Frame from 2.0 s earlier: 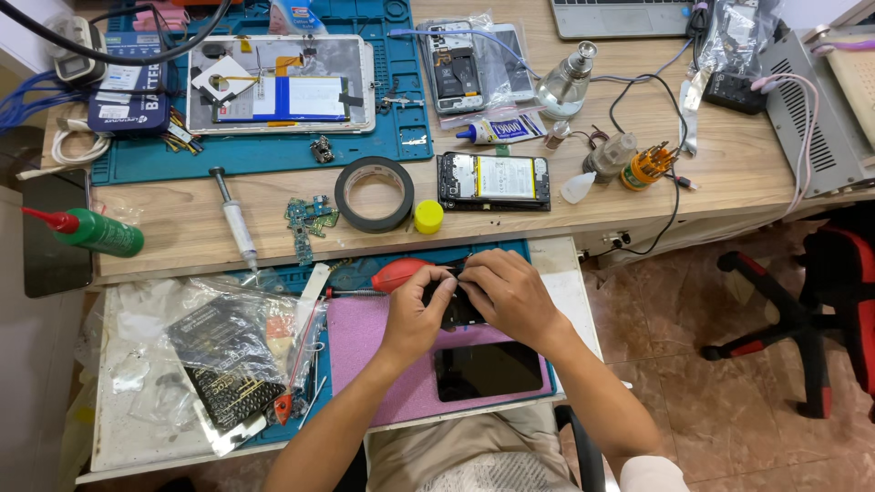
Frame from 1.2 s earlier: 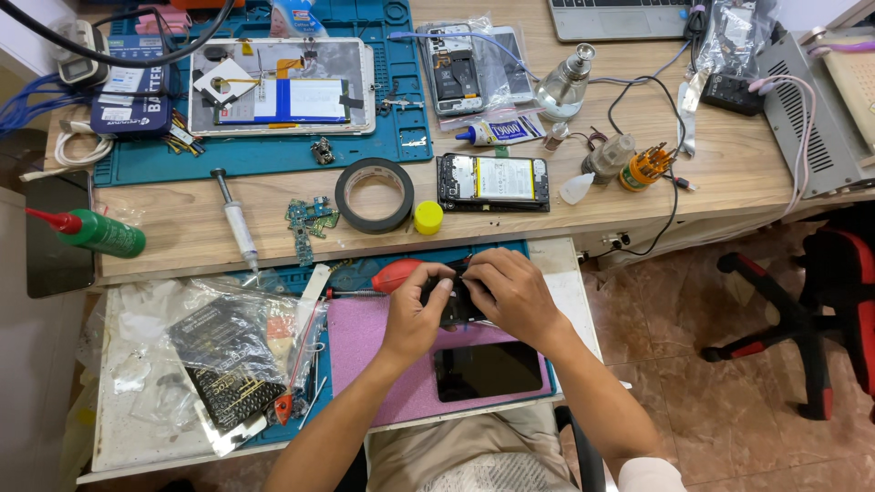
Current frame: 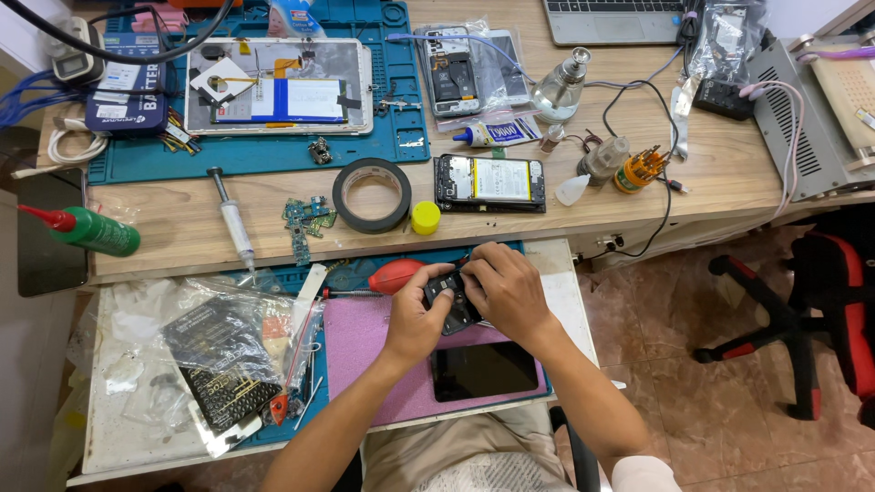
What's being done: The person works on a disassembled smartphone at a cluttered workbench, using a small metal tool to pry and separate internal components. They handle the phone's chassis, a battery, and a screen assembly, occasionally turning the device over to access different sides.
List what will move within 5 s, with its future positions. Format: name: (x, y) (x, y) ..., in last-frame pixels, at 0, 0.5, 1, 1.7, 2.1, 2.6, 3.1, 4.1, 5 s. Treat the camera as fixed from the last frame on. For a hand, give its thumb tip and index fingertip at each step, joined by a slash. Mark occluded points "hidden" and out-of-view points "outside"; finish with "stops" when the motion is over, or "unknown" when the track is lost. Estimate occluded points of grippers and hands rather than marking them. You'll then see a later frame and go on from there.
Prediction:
black phone chassis frame: (457, 299) (457, 300) (464, 307) (471, 309) (471, 311) (474, 312) (473, 314) (463, 298) (440, 284)
left hand: (449, 290)/(454, 261) (449, 291)/(455, 264) (446, 298)/(455, 275) (449, 303)/(459, 279) (448, 305)/(458, 282) (448, 304)/(458, 282) (448, 308)/(459, 286) (423, 294)/(432, 271) (400, 283)/(405, 260)
right hand: (468, 270)/(467, 272) (467, 270)/(468, 271) (467, 279)/(468, 275) (471, 285)/(471, 282) (468, 287)/(471, 285) (471, 282)/(472, 284) (468, 288)/(472, 288) (536, 248)/(533, 242) (492, 309)/(487, 308)

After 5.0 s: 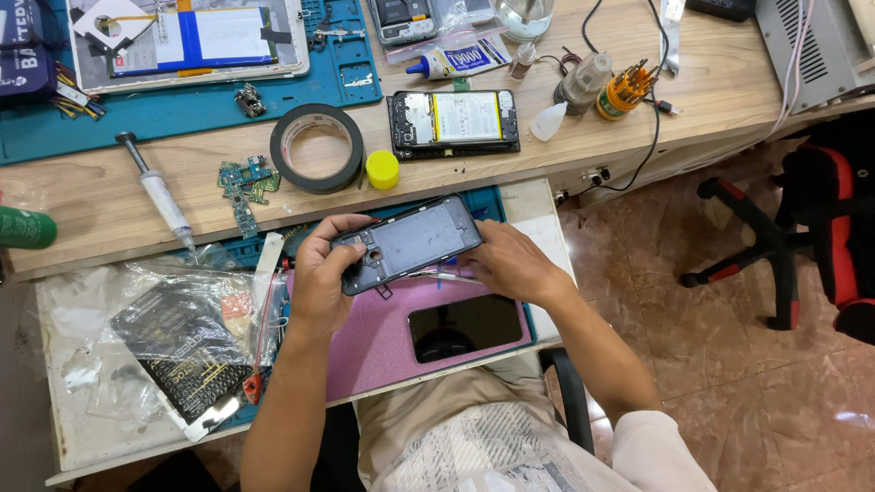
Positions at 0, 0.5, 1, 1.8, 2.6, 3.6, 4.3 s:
black phone chassis frame: (407, 245) (409, 247) (415, 246) (432, 269) (431, 275) stops
left hand: (362, 249)/(366, 222) (364, 252)/(368, 224) (373, 252)/(374, 221) (409, 262)/(415, 243) (415, 249)/(419, 250) (416, 251)/(422, 254) (419, 254)/(423, 256)
right hand: (469, 264)/(464, 263) (459, 269)/(458, 271) (501, 267)/(500, 267) (441, 247)/(438, 246) (431, 247)/(425, 238) (436, 247)/(430, 241) (432, 250)/(430, 249)

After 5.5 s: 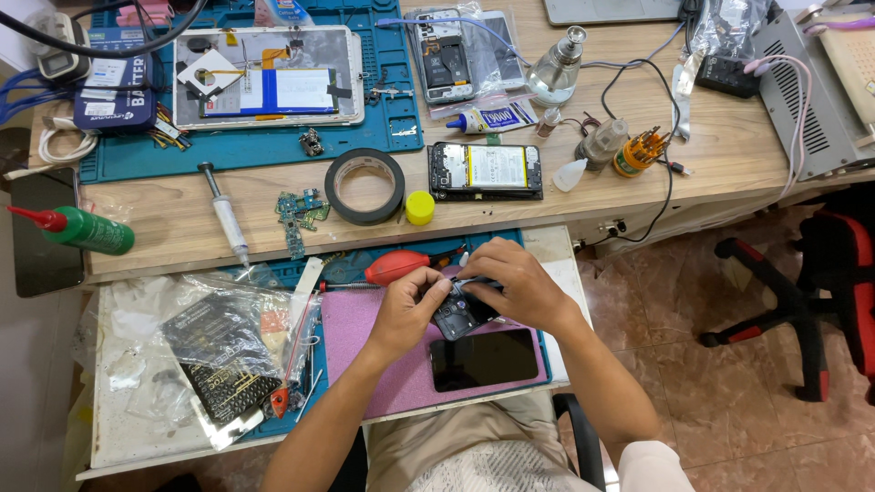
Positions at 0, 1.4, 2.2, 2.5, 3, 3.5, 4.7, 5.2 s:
left hand: (449, 283)/(452, 289) (449, 284)/(452, 287) (441, 282)/(448, 263) (425, 271)/(439, 268) (428, 272)/(438, 272) (427, 270)/(440, 271) (433, 273)/(444, 270) (442, 284)/(445, 276)

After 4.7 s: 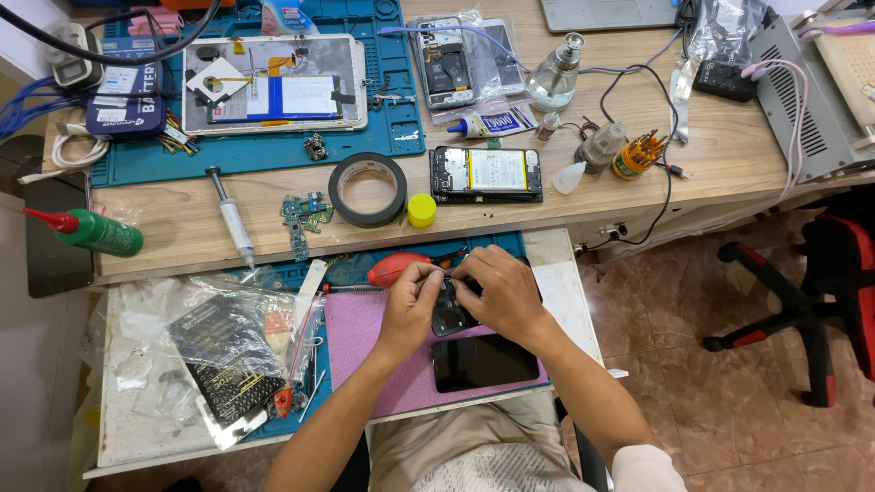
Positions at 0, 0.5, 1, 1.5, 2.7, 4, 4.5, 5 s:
left hand: (434, 274)/(445, 271) (443, 285)/(446, 276) (443, 286)/(447, 278) (445, 286)/(448, 278) (440, 284)/(443, 277) (445, 288)/(446, 282) (445, 287)/(445, 282) (437, 285)/(437, 281)
right hand: (456, 277)/(456, 276) (457, 280)/(458, 280) (460, 280)/(460, 276) (455, 278)/(462, 277) (488, 271)/(486, 266) (466, 283)/(473, 282) (476, 272)/(478, 279) (473, 279)/(482, 275)

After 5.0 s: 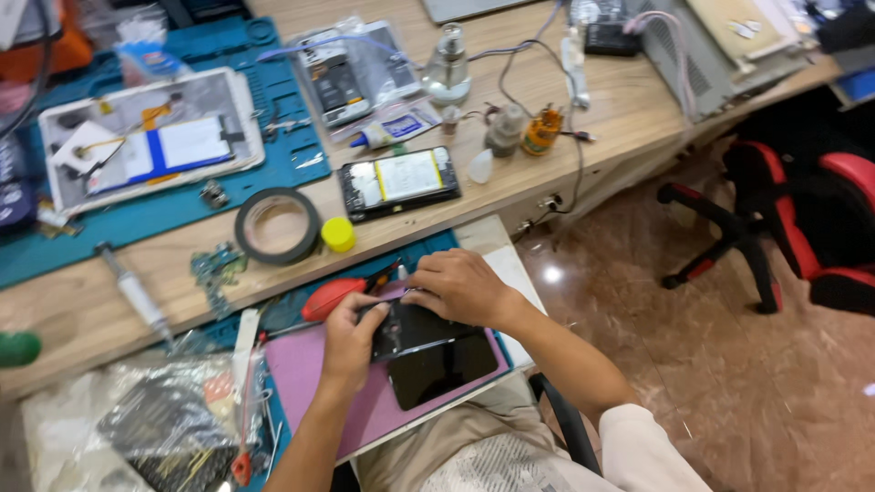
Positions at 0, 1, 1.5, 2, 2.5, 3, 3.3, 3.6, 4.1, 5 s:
black phone chassis frame: (421, 325) (417, 320) (415, 317) (410, 321) (415, 322) (413, 324) (403, 316) (368, 313) (338, 310) outside
black card with gold print: (164, 437) (164, 437) (164, 437) (164, 437) (164, 437) (164, 437) (164, 437) (164, 437) (164, 437) outside
left hand: (378, 304)/(378, 299) (375, 306)/(374, 302) (368, 303)/(368, 299) (375, 306)/(373, 300) (381, 307)/(381, 301) (383, 306)/(384, 299) (357, 306)/(357, 299) (320, 307)/(318, 303) (283, 315)/(282, 312) outside
right hand: (404, 294)/(413, 287) (479, 243)/(469, 241) (408, 289)/(406, 279) (395, 294)/(400, 291) (400, 293)/(408, 294) (399, 295)/(405, 293) (454, 226)/(456, 235) (480, 210)/(481, 222) (462, 236)/(465, 246) outside

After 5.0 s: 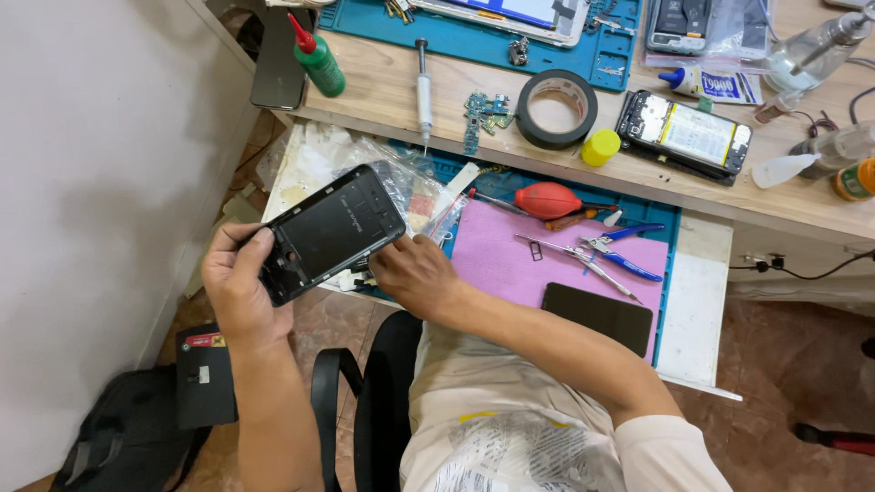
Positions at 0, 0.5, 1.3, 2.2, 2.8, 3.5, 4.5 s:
black phone chassis frame: (325, 232) (402, 235) (492, 227) (491, 231) (491, 232) (496, 235) (513, 259)
black card with gold print: (366, 267) (455, 267) (504, 269) (509, 260) stops
slim silver metal tool: (591, 267) (591, 267) (591, 267) (591, 267) (591, 267) (574, 249) (568, 237)
left hand: (266, 235)/(261, 233) (343, 227)/(340, 227) (446, 219)/(442, 219) (445, 223)/(442, 224) (448, 224)/(444, 225) (448, 223)/(445, 223) (478, 248)/(473, 226)
right hand: (380, 257)/(383, 263) (470, 287)/(470, 290) (519, 260)/(512, 254) (512, 258)/(501, 262) (520, 267)/(513, 264) (592, 268)/(584, 245) (607, 237)/(597, 206)

